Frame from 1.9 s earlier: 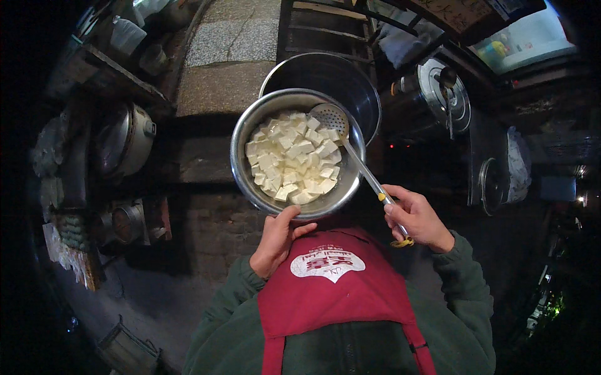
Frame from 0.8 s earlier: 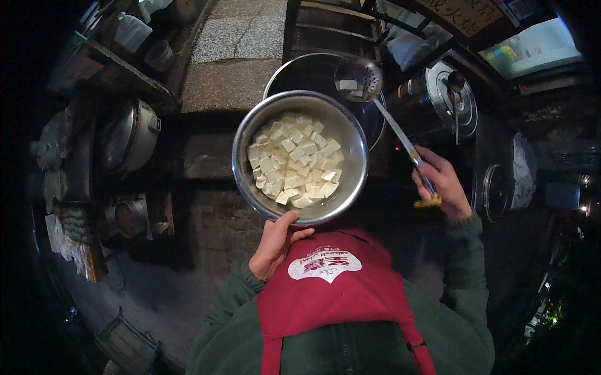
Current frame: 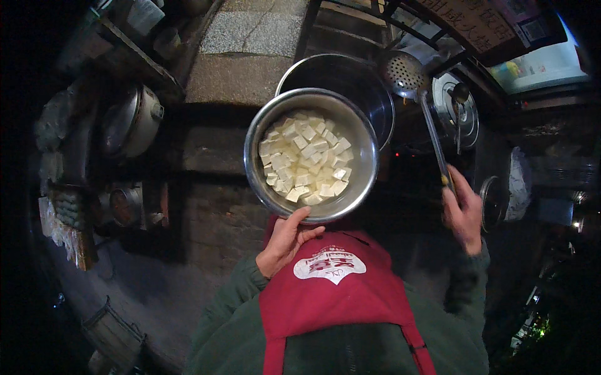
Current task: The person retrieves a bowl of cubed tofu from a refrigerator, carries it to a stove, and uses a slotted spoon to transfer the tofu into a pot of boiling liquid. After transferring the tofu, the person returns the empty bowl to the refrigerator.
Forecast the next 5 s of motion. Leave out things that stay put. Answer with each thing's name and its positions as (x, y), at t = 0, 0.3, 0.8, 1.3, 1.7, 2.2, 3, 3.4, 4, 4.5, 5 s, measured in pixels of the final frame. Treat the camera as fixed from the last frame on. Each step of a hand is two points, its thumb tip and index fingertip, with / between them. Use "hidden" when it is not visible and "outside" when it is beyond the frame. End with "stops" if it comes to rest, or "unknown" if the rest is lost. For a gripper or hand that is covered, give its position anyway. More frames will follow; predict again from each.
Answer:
metal slotted spoon with yellow-trimmed handle: (431, 128) (374, 163) (360, 174) (378, 176) (382, 178) (374, 184) (370, 185) (366, 185) (368, 188) (371, 189) (382, 184)
right hand: (442, 193)/(444, 170) (392, 227)/(400, 201) (370, 229)/(380, 205) (400, 220)/(399, 200) (411, 217)/(405, 201) (398, 218)/(388, 205) (396, 219)/(384, 207) (390, 226)/(381, 209) (391, 234)/(384, 215) (393, 239)/(385, 220) (407, 235)/(397, 216)

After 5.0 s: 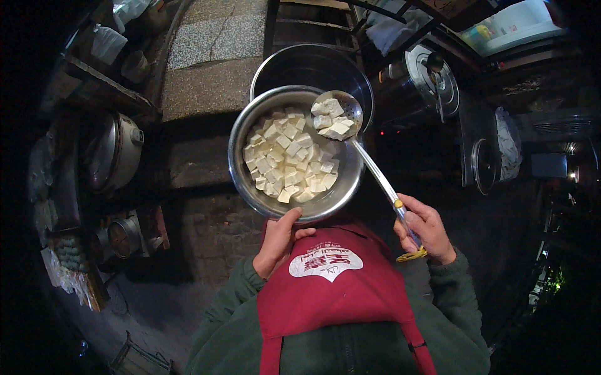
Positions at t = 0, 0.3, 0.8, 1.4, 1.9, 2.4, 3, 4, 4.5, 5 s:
metal slotted spoon with yellow-trimmed handle: (372, 168) (393, 127) (358, 108) (347, 99) (390, 118) (343, 154) (366, 165) (375, 170) (377, 170) (367, 176)
left hand: (298, 209)/(305, 205) (298, 210)/(303, 205) (294, 211)/(298, 210) (289, 217)/(289, 211) (295, 215)/(298, 211) (304, 210)/(309, 205) (306, 206)/(311, 200) (306, 206)/(312, 201) (305, 207)/(310, 203) (301, 211)/(305, 207)
right hand: (406, 214)/(393, 196) (432, 172)/(415, 156) (370, 124)/(365, 127) (363, 131)/(363, 120) (429, 186)/(427, 156) (370, 214)/(372, 187) (402, 211)/(396, 177) (411, 193)/(413, 187) (426, 207)/(410, 180) (414, 202)/(396, 186)

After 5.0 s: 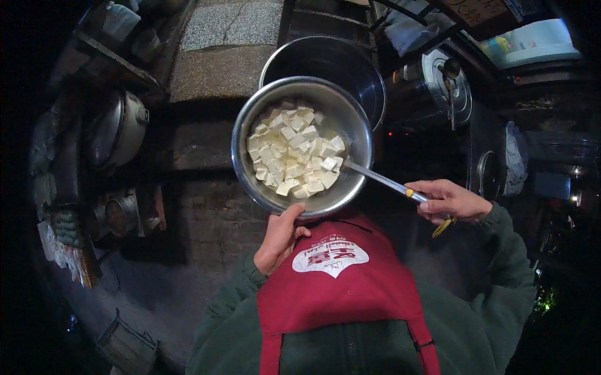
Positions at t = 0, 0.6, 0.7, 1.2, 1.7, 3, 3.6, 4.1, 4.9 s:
steel bowl of cubed tofu: (302, 147) (300, 147) (300, 148) (300, 147) (301, 147) (285, 153) (283, 153) (286, 151) (296, 143)
metal slotted spoon with yellow-trimmed handle: (374, 176) (381, 177) (385, 178) (388, 172) (393, 165) (371, 115) (373, 115) (377, 115) (361, 148)
left hand: (302, 206)/(306, 202) (299, 204)/(306, 202) (299, 204)/(306, 202) (300, 205)/(306, 201) (300, 205)/(305, 201) (279, 214)/(281, 213) (277, 214)/(278, 210) (280, 209)/(284, 210) (307, 200)/(312, 194)
right hand: (420, 208)/(402, 189) (430, 215)/(411, 194) (431, 215)/(412, 194) (433, 216)/(415, 192) (439, 215)/(422, 189) (382, 136)/(379, 137) (380, 140)/(376, 136) (385, 142)/(381, 132) (386, 211)/(388, 179)

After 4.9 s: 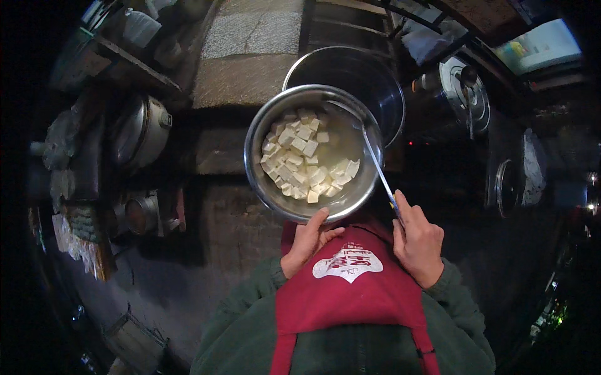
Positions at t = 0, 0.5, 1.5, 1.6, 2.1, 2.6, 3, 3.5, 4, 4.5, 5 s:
steel bowl of cubed tofu: (313, 154) (317, 152) (321, 152) (320, 153) (311, 153) (308, 152) (308, 153) (306, 151) (295, 153) (267, 165) (281, 161)
metal slotted spoon with yellow-trimmed handle: (375, 161) (363, 169) (358, 170) (365, 173) (376, 175) (382, 170) (390, 163) (389, 160) (420, 127) (379, 128) (420, 119)
left hand: (323, 209)/(328, 203) (330, 208)/(335, 202) (310, 211)/(314, 210) (306, 211)/(311, 212) (297, 206)/(301, 205) (296, 205)/(299, 202) (296, 205)/(300, 204) (296, 205)/(300, 202) (284, 208)/(287, 208) (264, 223)/(265, 222) (275, 219)/(278, 218)
right hand: (398, 223)/(400, 192) (380, 228)/(387, 197) (393, 225)/(385, 194) (395, 222)/(386, 193) (406, 224)/(396, 197) (414, 221)/(404, 193) (426, 215)/(414, 186) (428, 210)/(414, 182) (452, 171)/(436, 150) (392, 145)/(390, 136) (448, 172)/(447, 145)

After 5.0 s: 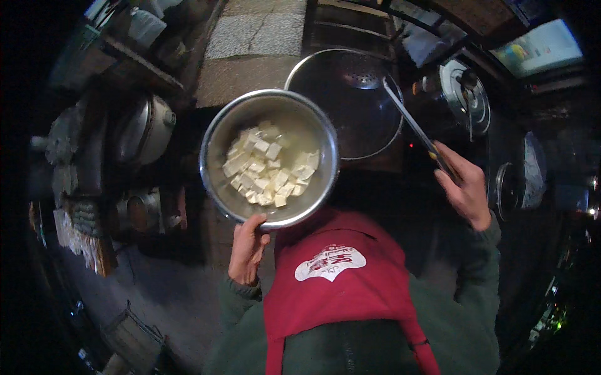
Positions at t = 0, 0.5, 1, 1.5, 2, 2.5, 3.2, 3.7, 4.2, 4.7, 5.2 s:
metal slotted spoon with yellow-trimmed handle: (407, 116) (340, 156) (349, 168) (345, 195) (336, 204) (353, 197) (367, 190) (377, 179) (407, 131) (367, 125) (391, 102)
left hand: (261, 214)/(264, 214) (272, 210)/(276, 204) (271, 210)/(275, 205) (277, 211)/(282, 204) (276, 208)/(280, 201) (272, 207)/(275, 204) (270, 210)/(274, 204) (269, 210)/(273, 204) (266, 210)/(269, 205) (262, 213)/(264, 208) (267, 211)/(272, 206)
right hand: (437, 172)/(435, 143) (385, 207)/(375, 179) (406, 197)/(390, 174) (396, 213)/(380, 196) (377, 230)/(363, 211) (401, 228)/(387, 208) (421, 221)/(406, 198) (431, 213)/(416, 190) (450, 173)/(439, 152) (384, 138)/(381, 130) (434, 164)/(428, 133)

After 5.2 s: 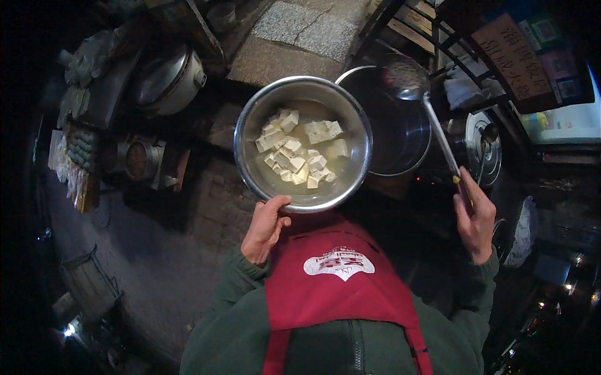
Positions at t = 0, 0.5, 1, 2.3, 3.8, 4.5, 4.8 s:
steel bowl of cubed tofu: (302, 144) (309, 138) (307, 144) (304, 141) (288, 143) (294, 141) (299, 140)
metal slotted spoon with yellow-trimmed handle: (438, 131) (381, 152) (378, 180) (371, 174) (404, 149) (432, 137) (372, 152)
left hand: (287, 197)/(291, 194) (289, 198)/(293, 192) (290, 198)/(295, 194) (285, 193)/(290, 187) (272, 193)/(273, 189) (278, 193)/(281, 189) (281, 192)/(285, 188)
right hand: (457, 195)/(462, 167) (418, 217)/(413, 188) (411, 225)/(406, 199) (406, 221)/(397, 198) (417, 171)/(416, 158) (447, 195)/(452, 170) (412, 204)/(407, 178)

